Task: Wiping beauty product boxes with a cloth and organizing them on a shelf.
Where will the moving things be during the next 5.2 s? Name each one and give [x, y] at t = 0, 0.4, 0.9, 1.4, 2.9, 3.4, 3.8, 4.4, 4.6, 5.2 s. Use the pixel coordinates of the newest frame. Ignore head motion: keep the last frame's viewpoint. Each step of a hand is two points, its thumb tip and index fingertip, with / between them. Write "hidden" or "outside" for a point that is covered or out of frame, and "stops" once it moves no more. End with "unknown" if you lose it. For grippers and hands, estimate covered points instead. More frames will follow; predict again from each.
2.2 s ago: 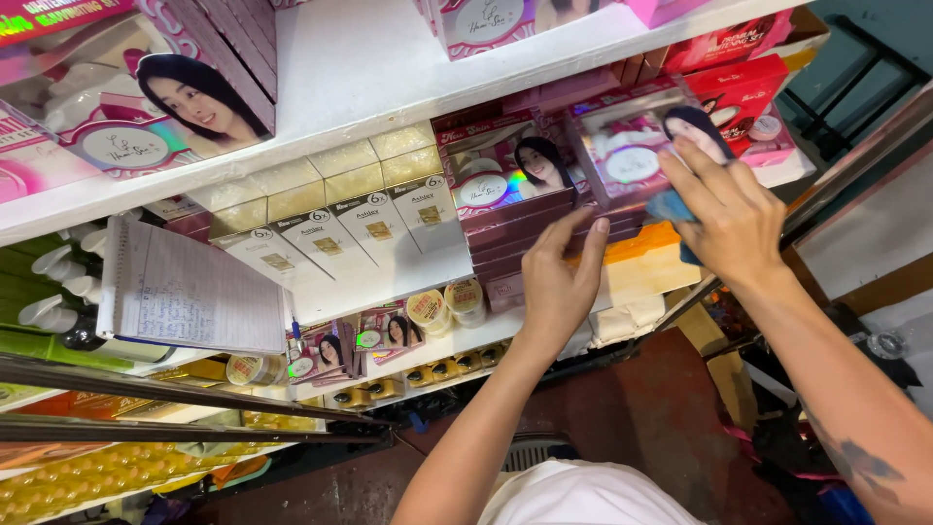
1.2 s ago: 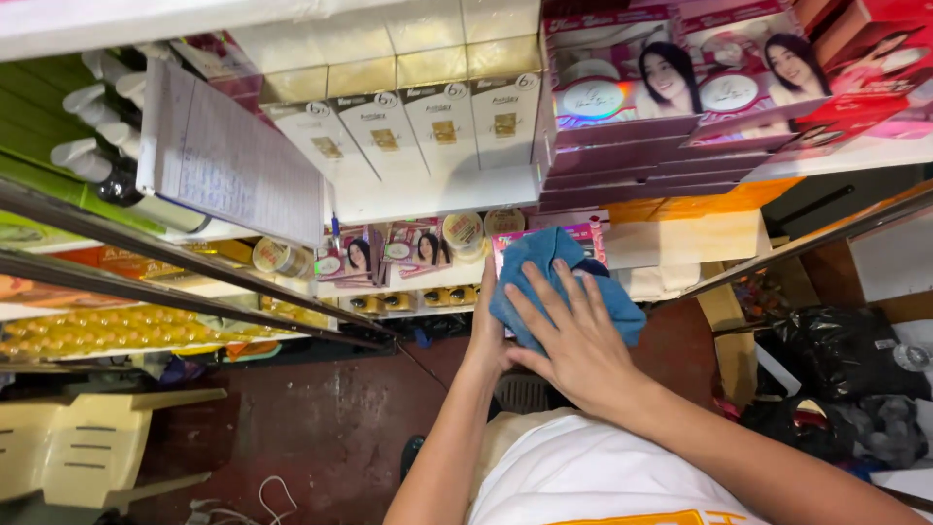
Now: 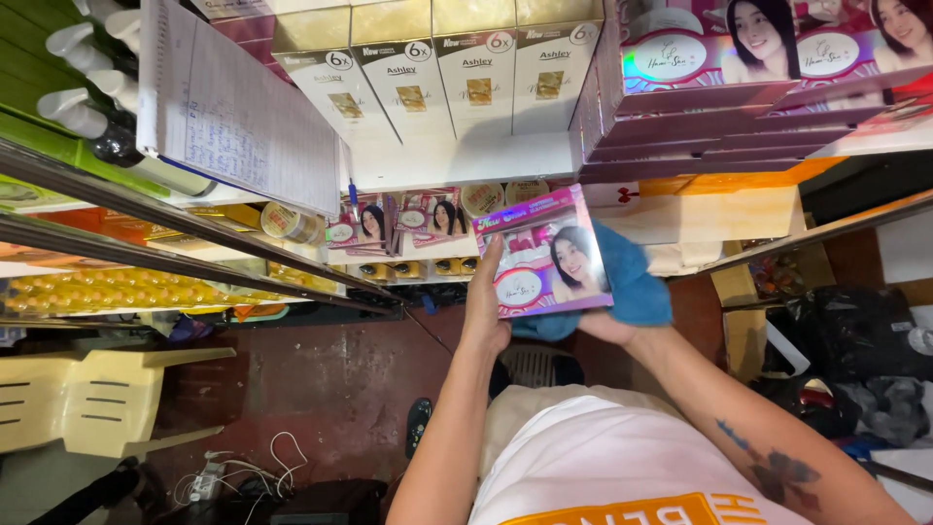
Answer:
blue cleaning cloth: [627, 280] [641, 273] [581, 223] [559, 240] outside outside outside outside outside outside
pink New Skin box: [542, 255] [534, 242] [558, 268] [550, 244] hidden hidden outside outside outside outside
left hand: [497, 242]/[515, 238] [484, 223]/[505, 220] [484, 231]/[522, 229] [479, 231]/[514, 223] outside unknown
right hand: [585, 245]/[556, 234] [616, 247]/[614, 211] [505, 224]/[507, 183] [509, 291]/[496, 249] outside outside outside outside outside outside

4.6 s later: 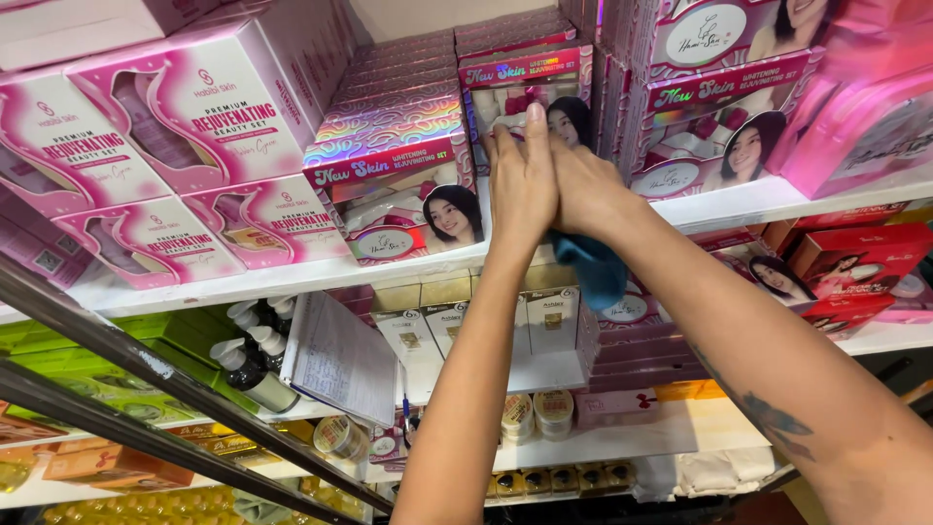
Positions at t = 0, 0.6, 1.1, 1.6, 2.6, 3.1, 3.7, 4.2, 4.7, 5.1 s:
blue cleaning cloth: [593, 267] [596, 252] [784, 392] [730, 423] [568, 485] [569, 499] [582, 484] [587, 495] outside [637, 498]
pink New Skin box: [528, 117] [529, 102] [544, 152] stops
pink New Skin box: [634, 299] [634, 299] [634, 299] [646, 303] [554, 497] [567, 506] [575, 495] [556, 496] [592, 472] [559, 489]
left hand: [535, 112]/[497, 126] [520, 110]/[492, 120] [579, 305]/[566, 287] [611, 332]/[579, 305] [518, 479]/[550, 473] [521, 477]/[545, 469] [532, 470]/[557, 471] [520, 477]/[535, 477] [547, 458]/[560, 455] [515, 468]/[526, 464]
right hand: [528, 196]/[537, 134] [542, 188]/[537, 149] [765, 321]/[760, 275] [725, 372]/[718, 325] [563, 522]/[557, 456] [550, 494]/[545, 444] [564, 481]/[563, 433] [588, 512]/[585, 464] [580, 524]/[584, 472] [623, 487]/[610, 462]

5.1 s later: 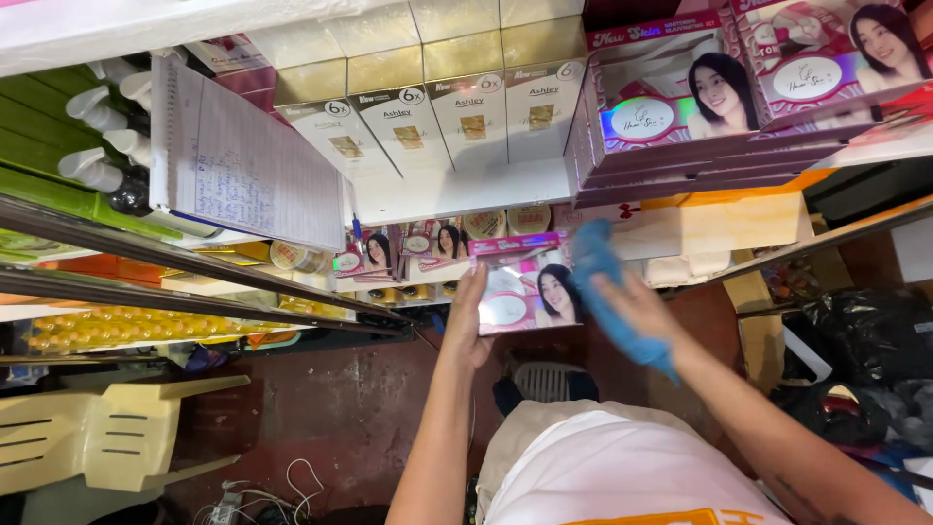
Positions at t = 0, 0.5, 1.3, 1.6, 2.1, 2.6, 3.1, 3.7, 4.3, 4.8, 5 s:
blue cleaning cloth: [609, 292] [537, 284] [765, 185] outside outside outside outside outside [735, 227] [723, 213] [733, 221]
pink New Skin box: [528, 284] [529, 299] [681, 59] outside outside outside outside outside outside stops
left hand: [481, 267]/[494, 262] [482, 278]/[512, 270] [541, 178]/[436, 58] unknown
right hand: [598, 281]/[586, 258] [506, 282]/[505, 241] [746, 164]/[813, 41] outside outside outside outside outside [709, 205]/[783, 100] [721, 187]/[785, 98] [735, 205]/[762, 123]

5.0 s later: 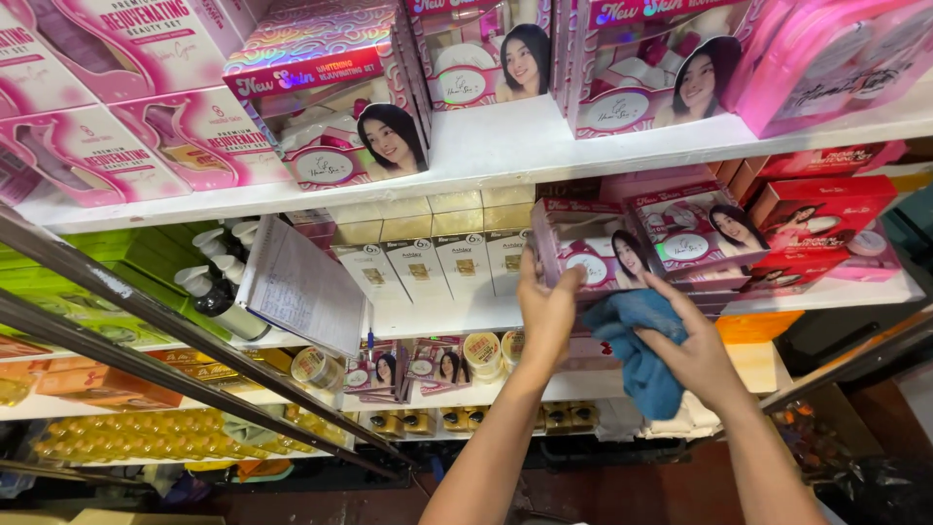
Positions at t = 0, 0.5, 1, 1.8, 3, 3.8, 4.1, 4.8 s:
blue cleaning cloth: [639, 343] [649, 359] [510, 402] [500, 388] [484, 373] [476, 370] [469, 381] [489, 386]
pink New Skin box: [595, 248] [515, 365] [507, 394] [498, 384] [478, 380] [472, 379] [482, 385] [454, 372]
left hand: [579, 267]/[527, 243] [475, 385]/[496, 367] [456, 395]/[488, 380] [443, 372]/[485, 368] [442, 365]/[473, 366] [434, 367]/[468, 368] [445, 372]/[473, 367] [421, 362]/[448, 359]
right hand: [637, 331]/[646, 276] [672, 318]/[646, 305] [464, 441]/[450, 391] [466, 418]/[454, 378] [470, 398]/[473, 359] [468, 395]/[472, 359] [447, 414]/[441, 378] [490, 406]/[491, 366]

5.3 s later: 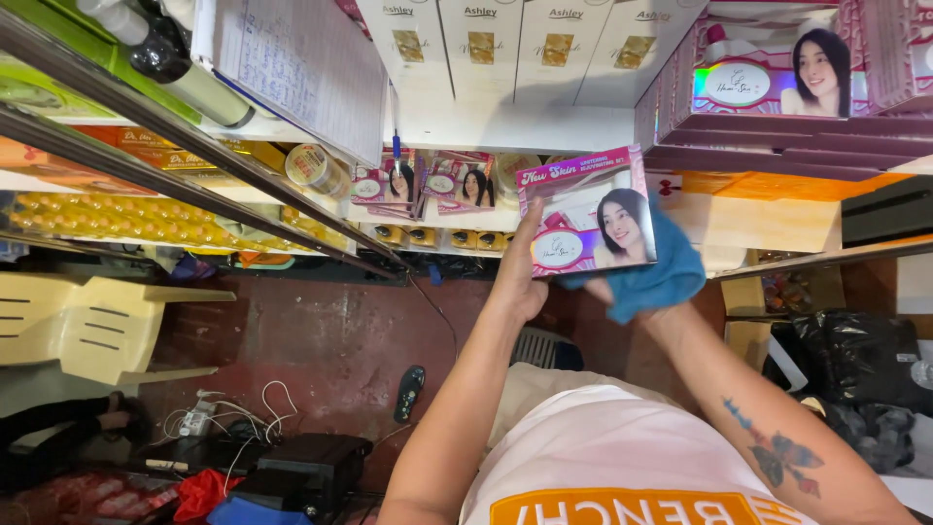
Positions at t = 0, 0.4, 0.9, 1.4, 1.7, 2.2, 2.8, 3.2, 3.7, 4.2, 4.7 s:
blue cleaning cloth: [659, 270] [669, 267] [600, 222] [610, 240] [688, 235] outside outside outside outside outside outside
pink New Skin box: [586, 214] [555, 211] [581, 240] [547, 204] [602, 161] outside outside outside outside stops
left hand: [536, 205]/[553, 199] [510, 194]/[537, 196] [522, 214]/[560, 209] [503, 189]/[534, 183] [546, 144]/[557, 107] unknown
right hand: [668, 201]/[636, 190] [673, 228]/[651, 214] [547, 233]/[542, 189] [606, 232]/[642, 172] [684, 219]/[700, 152] unknown

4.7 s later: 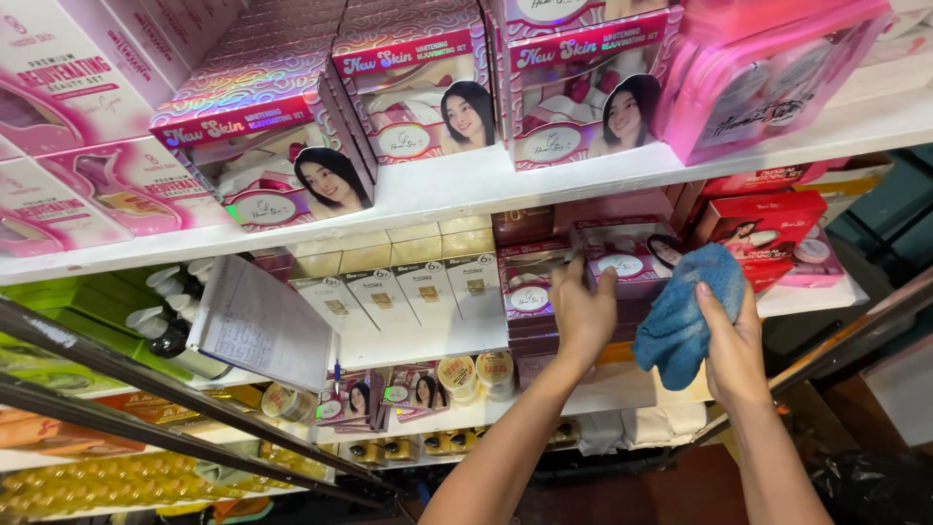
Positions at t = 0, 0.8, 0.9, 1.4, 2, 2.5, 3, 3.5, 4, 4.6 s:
blue cleaning cloth: [688, 309] [524, 393] [462, 407] [447, 424] [452, 427] [488, 478] [459, 419] [466, 395] [529, 322] [485, 189]
pink New Skin box: [634, 260] [442, 400] [442, 414] [427, 444] [419, 424] [443, 429] [460, 439] [415, 402] [456, 272] [413, 135]
left hand: [614, 273]/[577, 253] [381, 406]/[418, 390] [382, 418]/[424, 400] [393, 435]/[423, 424] [392, 418]/[404, 410] [401, 427]/[419, 420] [423, 425]/[458, 418] [382, 399]/[398, 381] [365, 321]/[313, 260] [417, 185]/[375, 110]
right hand: [702, 289]/[705, 269] [526, 378]/[517, 350] [459, 423]/[459, 367] [412, 408]/[419, 373] [436, 425]/[451, 388] [482, 425]/[469, 432] [438, 480]/[430, 430] [446, 363]/[472, 323] [499, 314]/[526, 266] [469, 190]/[505, 140]

